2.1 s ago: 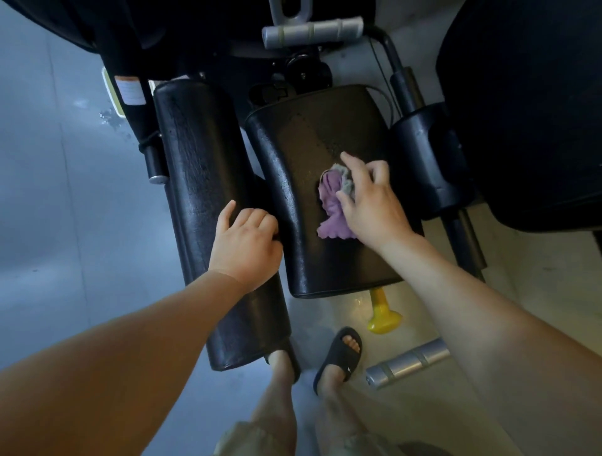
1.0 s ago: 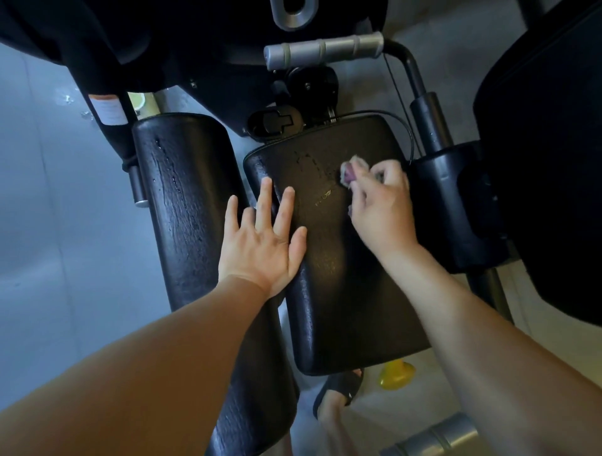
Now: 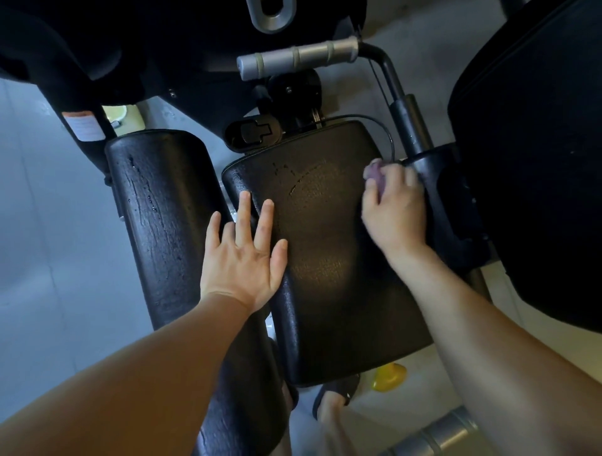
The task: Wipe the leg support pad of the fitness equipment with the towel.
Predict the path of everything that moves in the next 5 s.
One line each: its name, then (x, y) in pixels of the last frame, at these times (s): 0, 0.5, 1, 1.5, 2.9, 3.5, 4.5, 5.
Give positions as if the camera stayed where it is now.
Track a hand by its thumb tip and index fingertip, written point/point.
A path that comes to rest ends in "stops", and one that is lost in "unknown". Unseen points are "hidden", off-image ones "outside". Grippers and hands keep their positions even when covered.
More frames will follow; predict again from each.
purple and grey towel: (375, 175) (378, 200) (367, 248) (356, 275) (351, 154) (347, 137) (309, 138) (337, 166)
left hand: (280, 239)/(259, 203) (280, 238)/(260, 201) (280, 240)/(260, 202) (280, 242)/(262, 204) (296, 212)/(261, 197) stops
right hand: (374, 181)/(383, 178) (379, 219)/(380, 208) (377, 271)/(368, 260) (362, 298)/(353, 284) (365, 170)/(354, 151) (365, 145)/(355, 132) (326, 150)/(308, 142) (334, 189)/(335, 190)

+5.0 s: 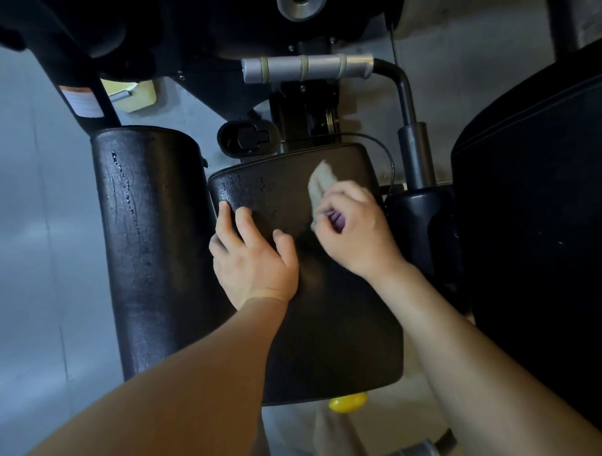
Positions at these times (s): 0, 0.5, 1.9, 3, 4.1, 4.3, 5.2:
purple and grey towel: (325, 196) (265, 198) (245, 153) (256, 148) (311, 139) (326, 139) (265, 149)
left hand: (276, 234)/(242, 215) (274, 235)/(246, 215) (182, 175)/(172, 138) stops
right hand: (318, 218)/(319, 219) (277, 214)/(259, 201) (251, 149)/(252, 160) (266, 145)/(256, 156) (316, 145)/(304, 151) (333, 140)/(321, 145) (277, 151)/(272, 148)

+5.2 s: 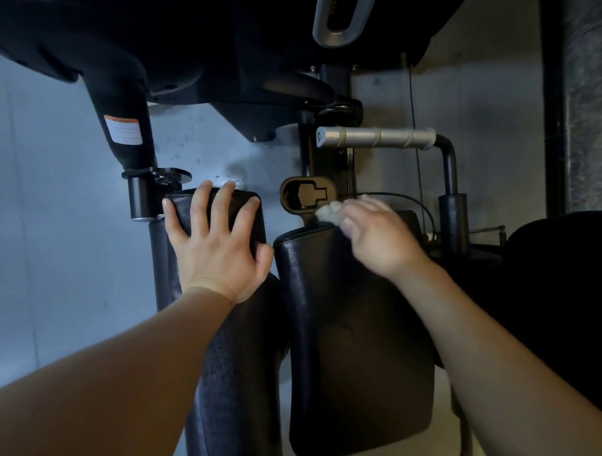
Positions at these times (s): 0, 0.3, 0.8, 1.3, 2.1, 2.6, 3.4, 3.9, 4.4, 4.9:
purple and grey towel: (332, 214) (408, 207) (298, 237) (314, 352) outside (398, 451) (411, 435) (418, 441) (404, 446) outside
left hand: (258, 244)/(246, 202) (260, 243)/(246, 202) (258, 241)/(249, 207) (259, 247)/(249, 212) (402, 398)/(413, 354) (400, 390)/(415, 350) (395, 429)/(423, 404) stops
right hand: (348, 221)/(337, 213) (422, 208)/(409, 222) (311, 263)/(300, 243) (311, 383)/(309, 364) outside outside/(400, 450) (405, 443)/(413, 429) (412, 448)/(419, 435) (392, 448)/(403, 442) outside

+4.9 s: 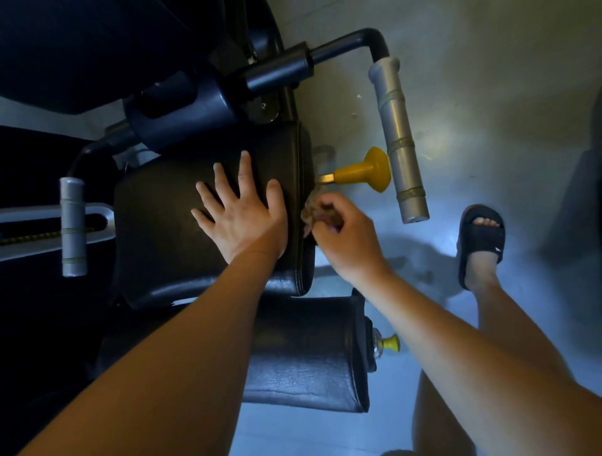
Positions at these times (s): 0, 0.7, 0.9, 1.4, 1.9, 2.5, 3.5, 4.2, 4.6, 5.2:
purple and grey towel: (318, 212) (318, 283) (322, 240) (399, 173) (393, 159) (381, 103) (429, 239) (370, 90) (357, 34) (267, 52)
left hand: (270, 182)/(241, 153) (270, 182)/(241, 154) (271, 182)/(242, 154) (269, 182)/(239, 154) (270, 181)/(237, 154) (270, 181)/(236, 153) (282, 182)/(242, 161) stops
right hand: (321, 222)/(312, 208) (318, 285)/(324, 283) (319, 252)/(321, 248) (402, 196)/(393, 179) (386, 182)/(371, 161) (381, 124)/(363, 119) (425, 189)/(391, 204) (368, 118)/(369, 59) (356, 43)/(369, 30) (271, 62)/(264, 23)

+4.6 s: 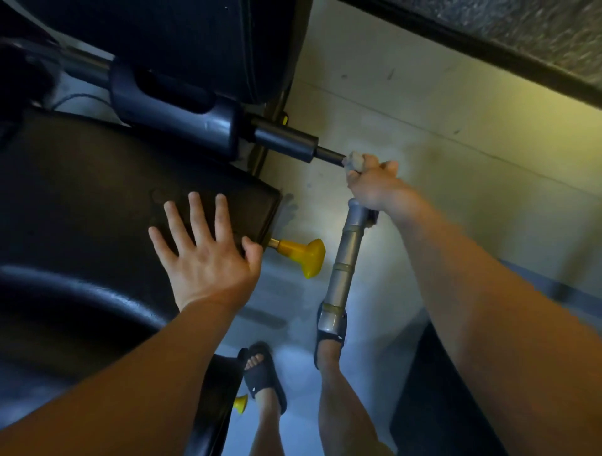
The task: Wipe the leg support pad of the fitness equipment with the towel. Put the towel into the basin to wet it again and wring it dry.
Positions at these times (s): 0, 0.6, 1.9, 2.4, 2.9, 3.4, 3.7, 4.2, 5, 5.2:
purple and grey towel: (356, 164) (289, 127) (296, 144) (345, 183) (92, 449) hidden hidden hidden hidden outside
left hand: (243, 240)/(214, 199) (241, 241)/(211, 198) (242, 242)/(212, 199) (243, 238)/(216, 198) outside/(39, 442) unknown
right hand: (352, 170)/(363, 165) (289, 138)/(299, 105) (303, 159)/(312, 120) (354, 193)/(353, 189) (104, 427)/outside unknown

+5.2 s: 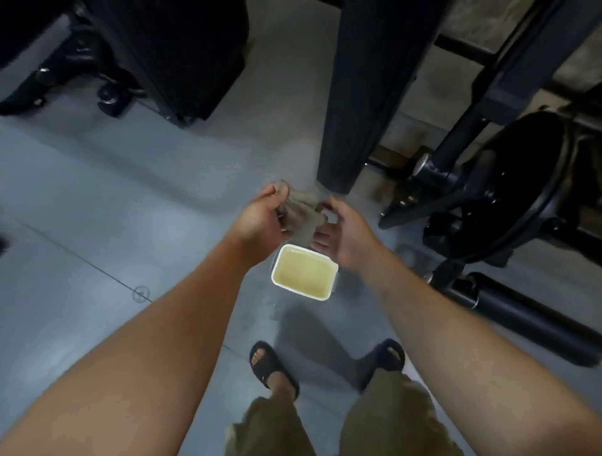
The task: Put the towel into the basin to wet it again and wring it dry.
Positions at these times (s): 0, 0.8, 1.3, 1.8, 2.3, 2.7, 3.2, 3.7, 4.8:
purple and grey towel: (301, 214) (307, 269) (303, 272) (300, 271) (304, 272) (298, 274) (301, 269) (297, 273) (303, 265)
left hand: (288, 192)/(292, 195) (291, 261)/(291, 266) (296, 274)/(299, 265) (299, 272)/(302, 274) (305, 271)/(304, 274) (302, 273)/(301, 273) (298, 265)/(300, 269) (297, 270)/(297, 275) (298, 268)/(299, 261)
right hand: (327, 200)/(313, 210) (316, 261)/(318, 267) (310, 269)/(311, 266) (303, 267)/(301, 273) (313, 272)/(313, 273) (300, 268)/(301, 276) (309, 264)/(310, 266) (299, 271)/(300, 274) (311, 264)/(310, 267)

